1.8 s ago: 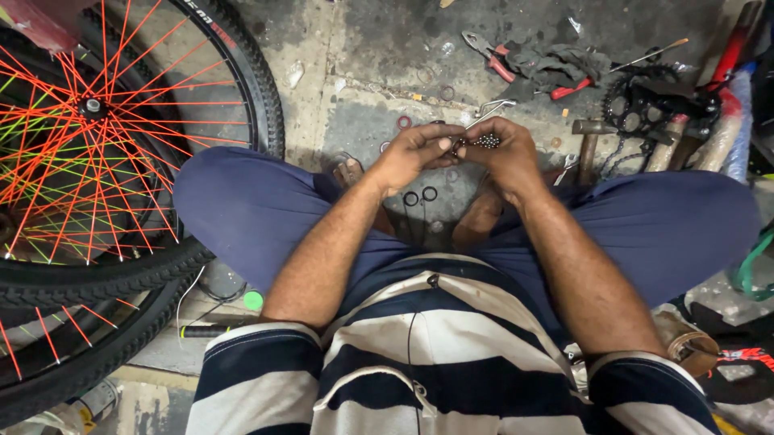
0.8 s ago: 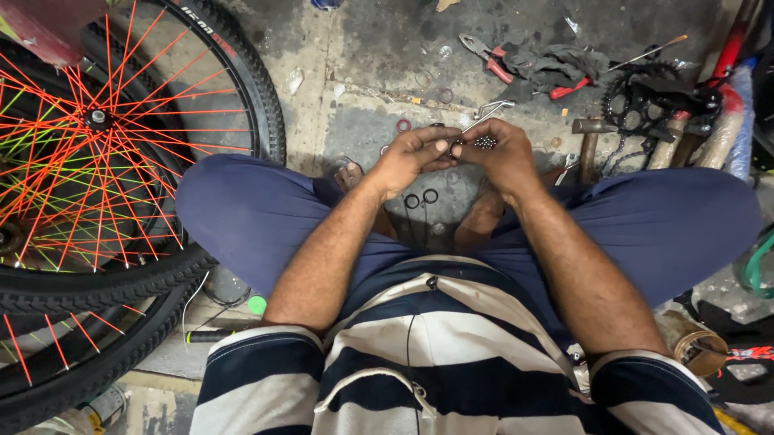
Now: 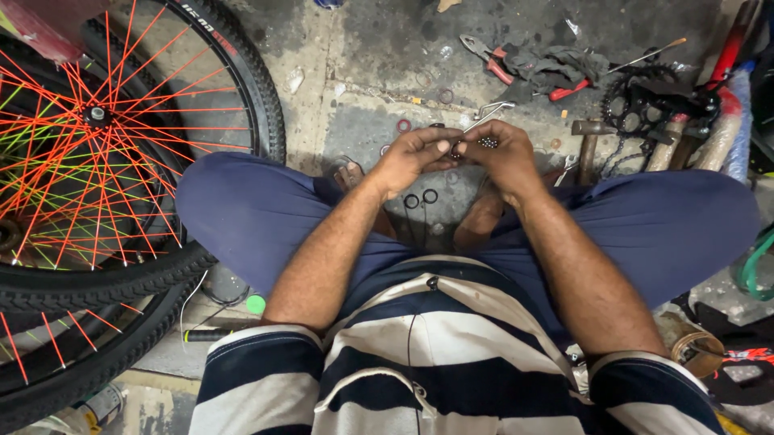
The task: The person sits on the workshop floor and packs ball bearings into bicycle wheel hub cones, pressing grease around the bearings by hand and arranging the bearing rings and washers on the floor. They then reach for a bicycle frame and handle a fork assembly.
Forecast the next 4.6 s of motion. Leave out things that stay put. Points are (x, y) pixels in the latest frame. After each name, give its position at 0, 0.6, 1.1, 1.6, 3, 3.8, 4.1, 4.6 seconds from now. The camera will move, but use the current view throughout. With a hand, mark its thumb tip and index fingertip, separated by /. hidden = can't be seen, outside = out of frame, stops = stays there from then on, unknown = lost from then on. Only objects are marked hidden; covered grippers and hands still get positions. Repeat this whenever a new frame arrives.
greased bearing cup: (455, 150) (406, 87) (381, 110) (360, 129) stops
greased bearing cup: (404, 124) (404, 124) (404, 124) hidden (455, 150) (458, 152) stops
handful of steel ball bearings: (487, 141) hidden hidden (467, 165) (493, 143) stops
left hand: (445, 145)/(459, 135) (420, 93)/(412, 71) (379, 122)/(369, 102) (402, 122)/(408, 110) (452, 167)/(457, 138) stops
right hand: (463, 146)/(467, 140) (468, 140)/(466, 139) (472, 145)/(473, 144) (453, 174)/(452, 166) (467, 153)/(468, 144) (476, 150)/(469, 142) (472, 153)/(467, 143) (465, 155)/(470, 145)

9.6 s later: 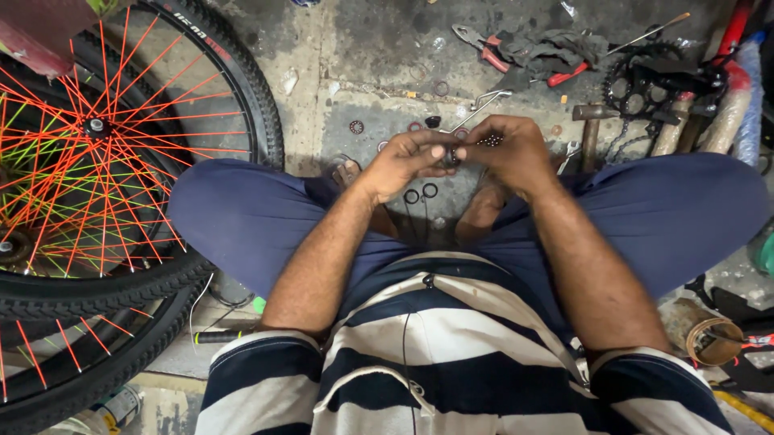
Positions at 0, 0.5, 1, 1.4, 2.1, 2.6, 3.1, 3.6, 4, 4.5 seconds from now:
greased bearing cup: (450, 156) (451, 153) (449, 151) (449, 151) (444, 138) (452, 141) (451, 145) (451, 145) (452, 145) (440, 127)
left hand: (440, 149)/(457, 140) (438, 146)/(456, 145) (436, 141)/(459, 141) (437, 141)/(458, 138) (428, 132)/(453, 119) (439, 141)/(453, 124) (442, 144)/(456, 126) (441, 144)/(457, 126) (442, 144)/(456, 125) (437, 147)/(446, 110)
right hand: (464, 153)/(469, 143) (466, 155)/(463, 143) (473, 147)/(474, 135) (459, 150)/(462, 139) (484, 130)/(485, 123) (464, 140)/(466, 129) (458, 139)/(464, 132) (460, 142)/(465, 134) (464, 142)/(465, 132) (475, 139)/(473, 130)

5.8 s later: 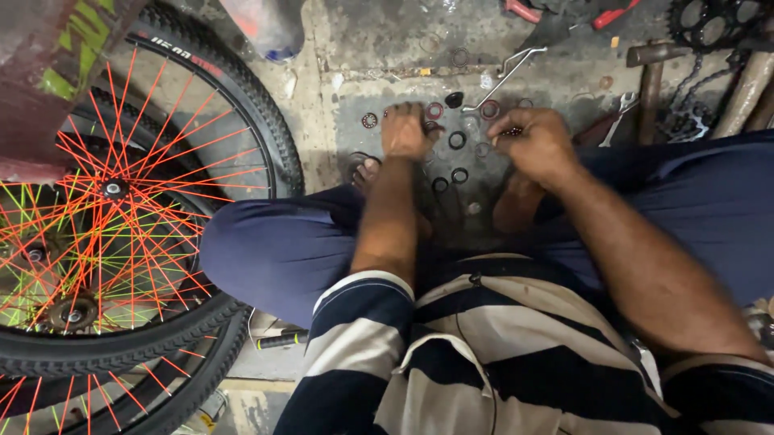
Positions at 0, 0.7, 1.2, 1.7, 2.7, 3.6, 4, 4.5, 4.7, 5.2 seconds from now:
greased bearing cup: (431, 126) (468, 68) (464, 144) (481, 144) stops
handful of steel ball bearings: (513, 130) (502, 128) (494, 130) (504, 132) (526, 136) (521, 132) (525, 133) (530, 135) stops
left hand: (438, 131)/(420, 104) (475, 88)/(460, 56) (469, 166)/(463, 123) (477, 165)/(471, 132) (477, 169)/(476, 135) (472, 167)/(478, 130) (469, 157)/(474, 128) (472, 158)/(476, 133) stops
right hand: (498, 148)/(495, 135) (487, 147)/(481, 137) (507, 131)/(493, 127) (499, 140)/(491, 130) (499, 148)/(492, 137) (513, 141)/(502, 128) (508, 142)/(498, 133) (502, 150)/(495, 139) (499, 151)/(495, 137) (509, 144)/(502, 133)

